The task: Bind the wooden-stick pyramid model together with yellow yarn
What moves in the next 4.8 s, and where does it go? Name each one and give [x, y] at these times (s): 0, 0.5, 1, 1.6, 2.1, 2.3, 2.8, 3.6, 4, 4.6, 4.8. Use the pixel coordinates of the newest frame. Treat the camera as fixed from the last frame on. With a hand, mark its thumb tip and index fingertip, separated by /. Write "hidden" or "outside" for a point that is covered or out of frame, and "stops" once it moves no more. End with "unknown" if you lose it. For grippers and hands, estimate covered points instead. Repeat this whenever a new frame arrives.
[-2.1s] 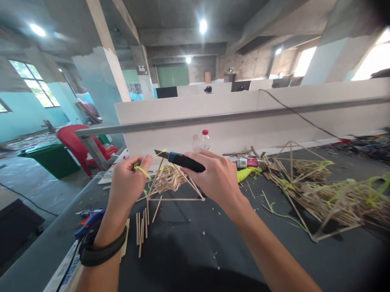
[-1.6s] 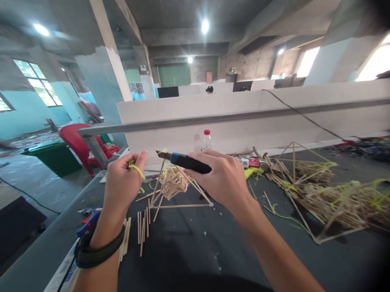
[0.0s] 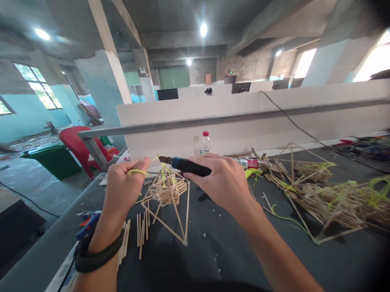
black and blue utility knife: [185, 165] [189, 196] [186, 183] [191, 177] [189, 179] [196, 174] [201, 162] [207, 152] [195, 155] [199, 155] [199, 155]
wooden-stick pyramid model: [168, 193] [161, 225] [163, 218] [180, 211] [180, 203] [178, 204] [187, 186] [186, 178] [181, 180] [182, 181] [179, 183]
yellow yarn strand: [138, 171] [148, 177] [146, 179] [155, 188] [164, 192] [157, 189] [162, 187] [133, 171] [162, 183] [140, 172] [136, 172]
left hand: [150, 161]/[140, 180] [158, 162]/[146, 180] [162, 166]/[141, 181] [172, 177]/[152, 189] [177, 180]/[159, 194] [171, 177]/[151, 191] [171, 177]/[156, 191] [146, 163]/[130, 180] [172, 175]/[151, 186] [147, 168]/[128, 178] [142, 167]/[124, 179]
right hand: [191, 171]/[187, 161] [194, 203]/[190, 195] [186, 189]/[184, 179] [193, 182]/[193, 172] [190, 185]/[189, 174] [197, 180]/[196, 170] [204, 168]/[202, 161] [212, 160]/[209, 148] [199, 162]/[197, 150] [203, 162]/[201, 149] [203, 162]/[201, 150]

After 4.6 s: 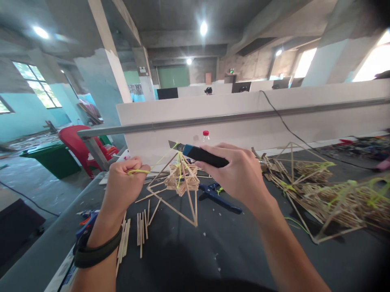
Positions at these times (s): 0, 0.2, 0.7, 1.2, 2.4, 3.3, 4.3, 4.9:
black and blue utility knife: [199, 154] [199, 154] [198, 154] [198, 156] [198, 155] [212, 140] [187, 161] [189, 161]
wooden-stick pyramid model: [182, 181] [179, 182] [181, 180] [186, 187] [176, 179] [189, 195] [182, 197] [181, 197]
yellow yarn strand: [140, 171] [135, 171] [163, 180] [145, 174] [169, 184] [144, 181] [153, 207] [153, 207]
left hand: [147, 167]/[128, 178] [142, 167]/[123, 178] [170, 177]/[156, 184] [153, 171]/[136, 178] [162, 188]/[161, 190] [145, 177]/[140, 180] [176, 172]/[177, 174] [176, 177]/[176, 179]
right hand: [203, 161]/[201, 149] [203, 162]/[201, 149] [201, 161]/[200, 150] [202, 163]/[200, 151] [202, 161]/[201, 150] [215, 145]/[211, 153] [184, 170]/[182, 172] [186, 169]/[184, 171]

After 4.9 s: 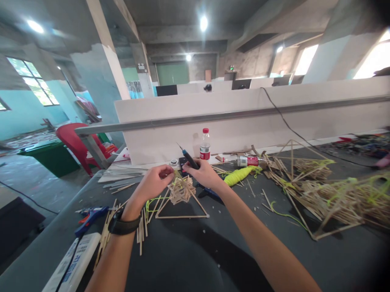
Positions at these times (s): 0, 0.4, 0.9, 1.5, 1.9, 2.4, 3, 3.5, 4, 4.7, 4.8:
black and blue utility knife: [189, 158] [203, 145] [206, 183] hidden hidden hidden hidden hidden hidden hidden hidden
left hand: [176, 175]/[176, 176] [179, 175]/[180, 169] [180, 171]/[181, 172] [179, 172]/[182, 172] [178, 172]/[181, 173] [176, 175]/[177, 172] [178, 173]/[178, 173] [178, 172]/[181, 172] [178, 174]/[179, 175] [173, 176]/[177, 167] [171, 176]/[176, 167]
right hand: [185, 167]/[184, 169] [197, 155]/[195, 158] [207, 184]/[209, 181] [186, 178]/[183, 178] [181, 180]/[182, 181] [181, 176]/[182, 181] [180, 173]/[182, 174] [182, 173]/[183, 173] [182, 174]/[182, 175] [190, 170]/[190, 171] [192, 166]/[191, 167]

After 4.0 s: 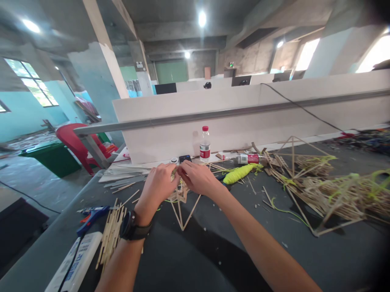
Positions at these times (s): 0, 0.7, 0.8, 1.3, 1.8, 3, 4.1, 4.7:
wooden-stick pyramid model: [180, 195] [179, 193] [178, 193] [177, 194] [172, 198] [178, 202] stops
left hand: [177, 173]/[178, 174] [173, 174]/[176, 165] [171, 174]/[175, 165] [174, 172]/[177, 169] [170, 174]/[172, 176] [172, 176]/[174, 177] [171, 180]/[172, 184] [171, 175]/[170, 179]
right hand: [181, 173]/[181, 174] [190, 168]/[189, 169] [192, 165]/[191, 165] [178, 174]/[177, 173] [174, 176]/[173, 177] [177, 179]/[173, 180] [172, 179]/[171, 178] [173, 176]/[170, 178]

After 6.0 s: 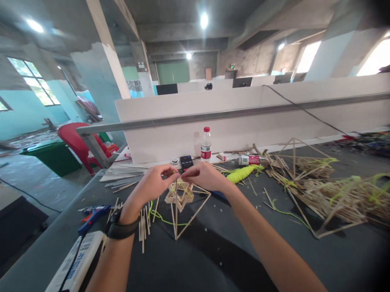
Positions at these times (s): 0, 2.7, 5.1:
wooden-stick pyramid model: [180, 199] [184, 206] [184, 206]
left hand: [181, 174]/[180, 175] [166, 183]/[164, 177] unknown
right hand: [185, 179]/[182, 181] [209, 172]/[203, 171] [207, 163]/[204, 163]

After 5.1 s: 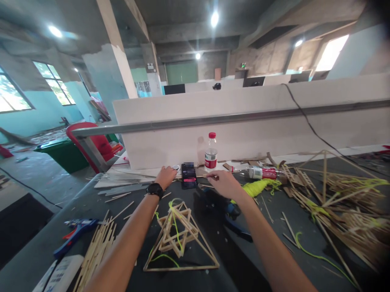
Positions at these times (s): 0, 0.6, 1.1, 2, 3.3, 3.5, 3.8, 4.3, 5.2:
yellow yarn strand: [157, 216] [157, 216] [157, 216] hidden [161, 189] [161, 184] [152, 188] [104, 186] [164, 186]
long wooden stick: [207, 178] [209, 178] [178, 166] [197, 177] [194, 195] [207, 183] [216, 180] [215, 184] [194, 211]
right hand: [210, 178]/[206, 177] [213, 175]/[210, 175] [192, 174]/[187, 166] [181, 179]/[174, 186] [173, 189]/[176, 196] [188, 176]/[189, 184] [197, 168]/[196, 180] [194, 173]/[195, 176] [164, 200]/[165, 206]

